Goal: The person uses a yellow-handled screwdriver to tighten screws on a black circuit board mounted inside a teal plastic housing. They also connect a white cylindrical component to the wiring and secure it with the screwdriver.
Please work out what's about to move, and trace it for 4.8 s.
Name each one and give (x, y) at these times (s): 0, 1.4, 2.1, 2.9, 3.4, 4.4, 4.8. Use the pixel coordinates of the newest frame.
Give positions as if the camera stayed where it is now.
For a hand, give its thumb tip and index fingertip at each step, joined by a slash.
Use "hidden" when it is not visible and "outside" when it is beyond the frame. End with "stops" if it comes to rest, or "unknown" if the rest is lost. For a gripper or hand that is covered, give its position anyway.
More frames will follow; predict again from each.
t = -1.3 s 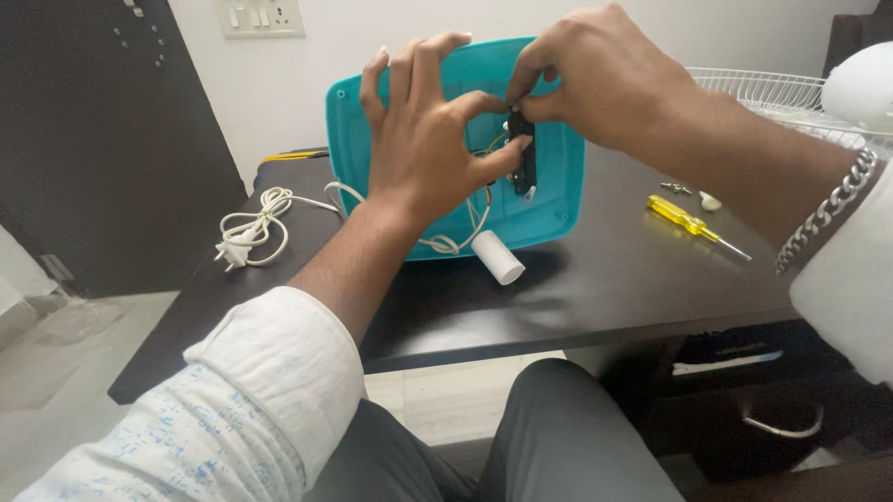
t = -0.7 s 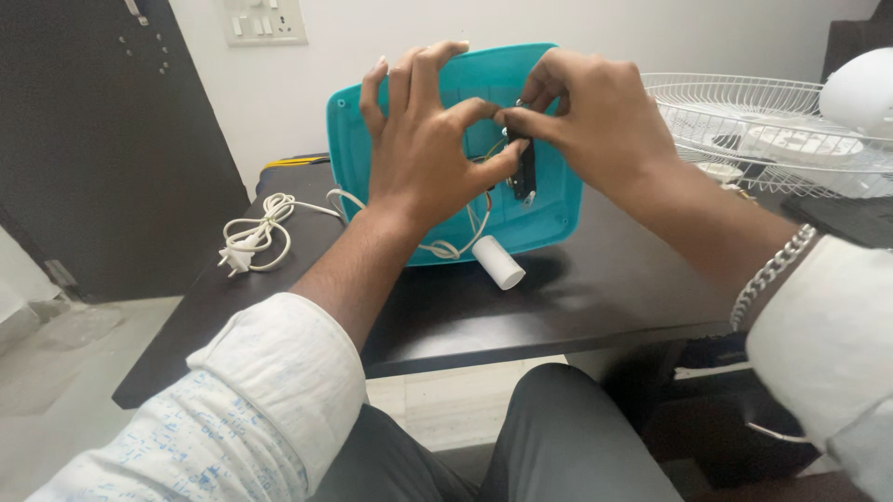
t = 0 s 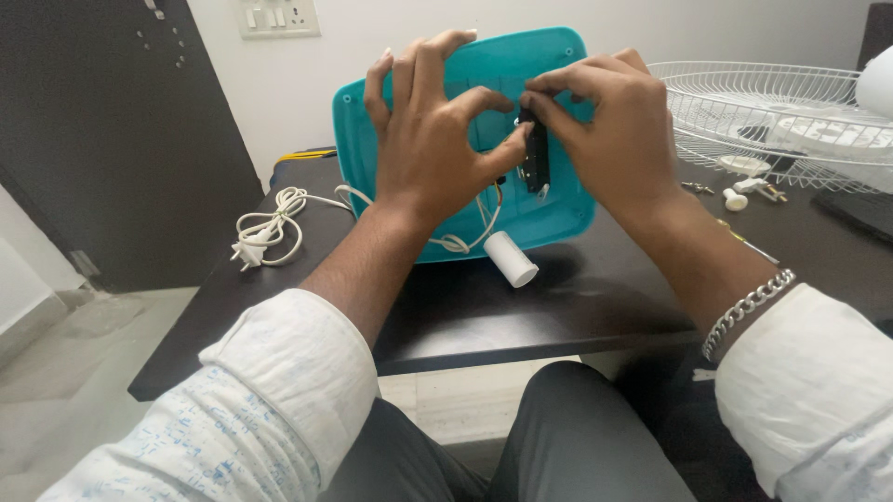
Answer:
left hand: (523, 137)/(498, 118) (527, 130)/(505, 98) (524, 132)/(507, 114) stops
right hand: (536, 103)/(539, 91) (537, 104)/(538, 90) (540, 108)/(541, 92) (545, 106)/(547, 91) (541, 112)/(545, 94) (544, 107)/(547, 96) (546, 108)/(561, 93)

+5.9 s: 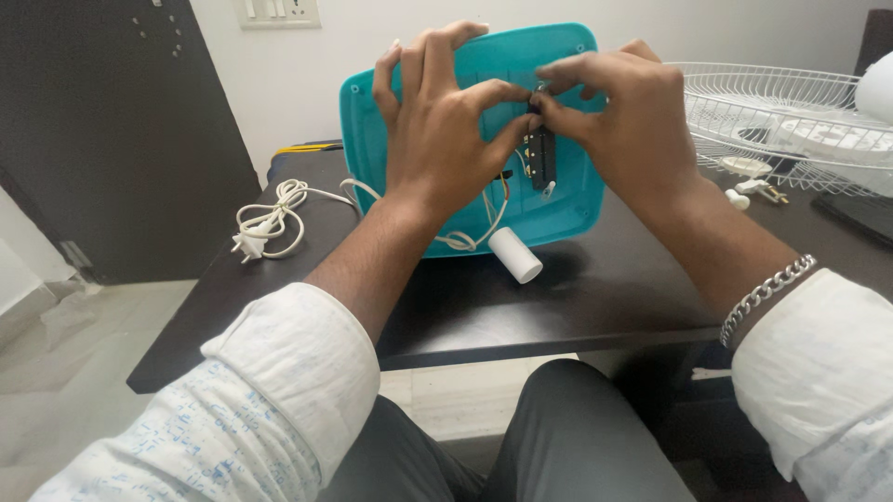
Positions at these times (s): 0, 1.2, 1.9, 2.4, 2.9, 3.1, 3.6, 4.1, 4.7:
right hand: (545, 107)/(548, 77) (555, 98)/(550, 78) (562, 96)/(567, 91) (543, 93)/(566, 81) (554, 94)/(555, 81) (554, 95)/(557, 85) (551, 95)/(557, 84) (551, 95)/(559, 66) (556, 96)/(558, 83)

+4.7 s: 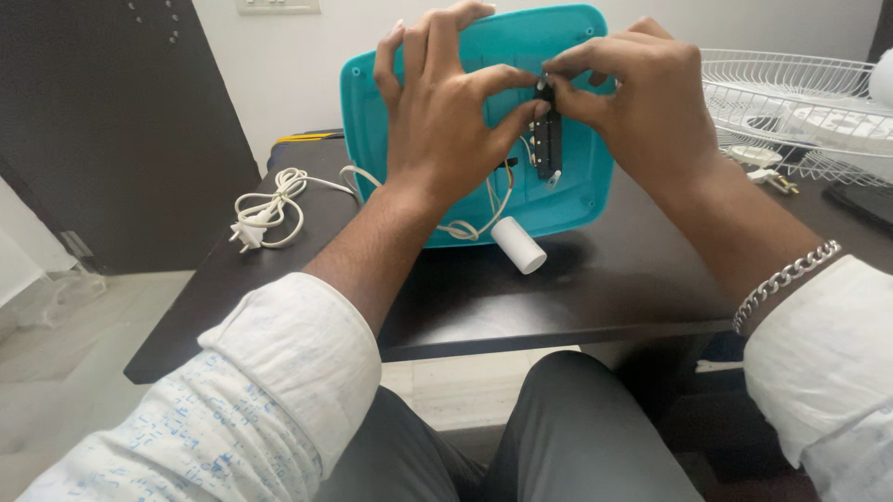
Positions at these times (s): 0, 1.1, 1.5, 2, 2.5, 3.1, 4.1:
yellow-handled screwdriver: hidden (702, 211) (702, 211) (702, 211) (718, 221) outside (612, 100)
right hand: (558, 87)/(560, 74) (548, 97)/(557, 80) (554, 89)/(567, 78) (637, 52)/(661, 56) (704, 225)/(708, 202) (735, 2)/outside (560, 103)/(585, 98)

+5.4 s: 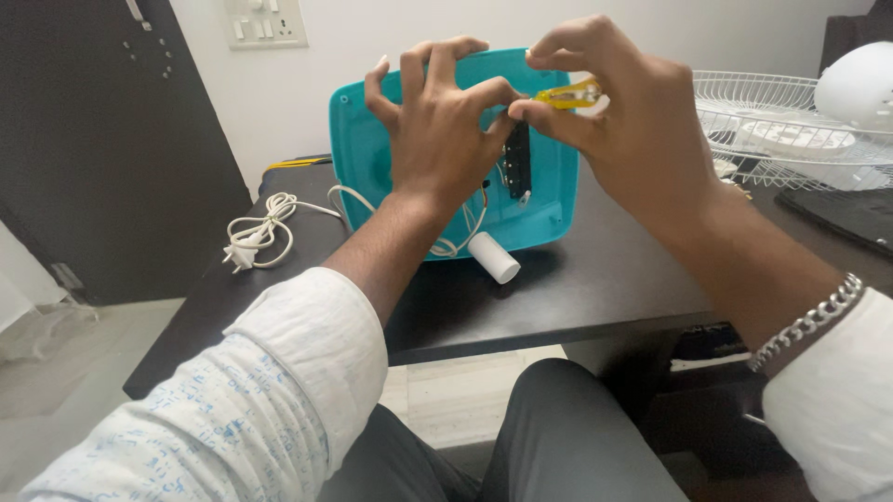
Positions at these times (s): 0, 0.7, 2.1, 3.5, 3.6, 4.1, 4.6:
yellow-handled screwdriver: (558, 96) (562, 84) (541, 105) (547, 120) (548, 112) (543, 106) (536, 100)
right hand: (524, 114)/(551, 62) (563, 100)/(553, 89) (550, 133)/(544, 87) (552, 157)/(557, 109) (559, 133)/(560, 80) (564, 111)/(567, 71) (575, 92)/(555, 62)

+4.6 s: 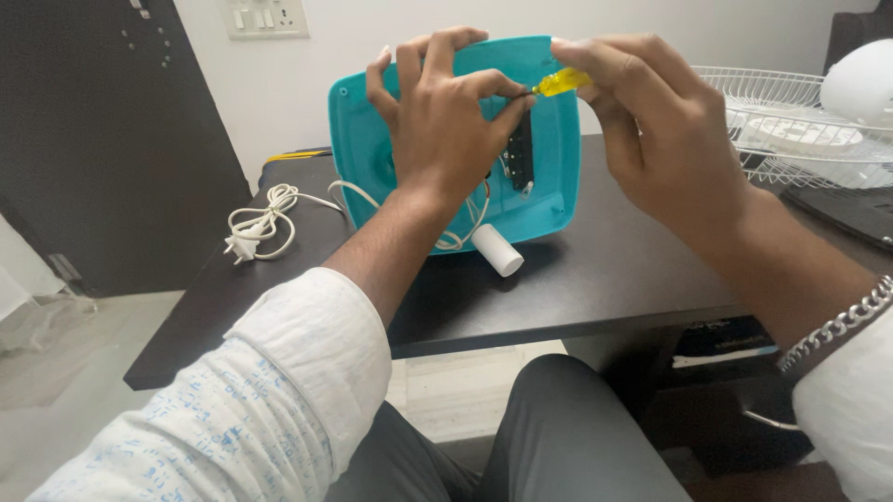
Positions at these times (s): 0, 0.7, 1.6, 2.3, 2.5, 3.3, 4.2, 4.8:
yellow-handled screwdriver: (557, 84) (544, 101) (549, 100) (550, 91) (546, 98) (554, 85) (545, 93) (563, 86)
left hand: (527, 107)/(510, 105) (523, 103)/(513, 99) (523, 105)/(513, 98) (522, 104)/(514, 90) (524, 103)/(511, 72) (521, 106)/(511, 99) (521, 104)/(511, 92) (524, 106)/(510, 88)
right hand: (586, 82)/(566, 49) (562, 117)/(540, 75) (552, 131)/(553, 86) (583, 111)/(560, 61) (557, 119)/(550, 77) (556, 111)/(556, 58) (574, 103)/(548, 67) (578, 95)/(576, 57)

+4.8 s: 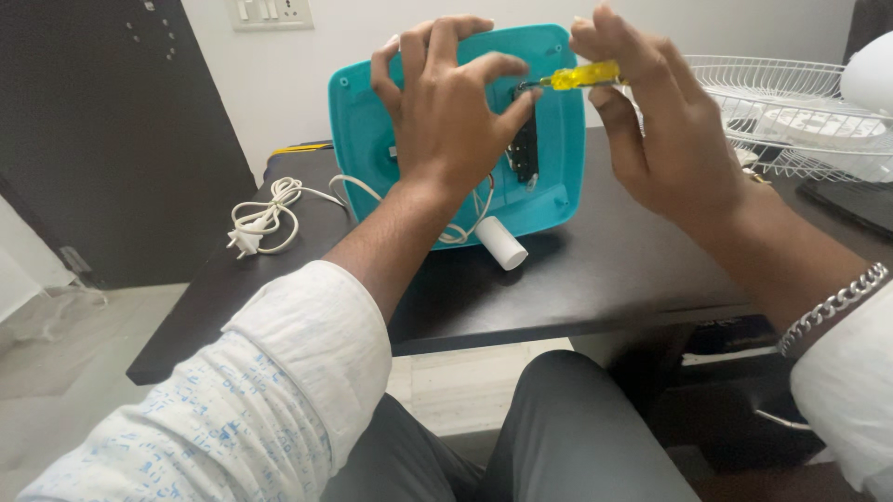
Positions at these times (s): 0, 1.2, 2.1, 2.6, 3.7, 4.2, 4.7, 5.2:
yellow-handled screwdriver: (572, 78) hidden outside outside (617, 181) (591, 186) stops
teal plastic housing: (458, 138) (447, 130) (430, 141) (438, 141) (480, 139) (482, 140) (472, 143) (473, 141)
small metal screw: hidden hidden hidden (889, 232) hidden (554, 195) stops
left hand: (531, 100)/(517, 81) (519, 87)/(511, 82) (494, 91)/(482, 99) (509, 91)/(494, 103) (544, 205)/(538, 99) (544, 203)/(537, 104) (519, 220)/(523, 79) (517, 216)/(519, 79)
right hand: (588, 88)/(587, 48) outside/(870, 26) (883, 227)/(872, 213) (892, 224)/(886, 214) (583, 196)/(584, 191) (563, 201)/(559, 185) (558, 200)/(555, 192) (557, 201)/(557, 193)

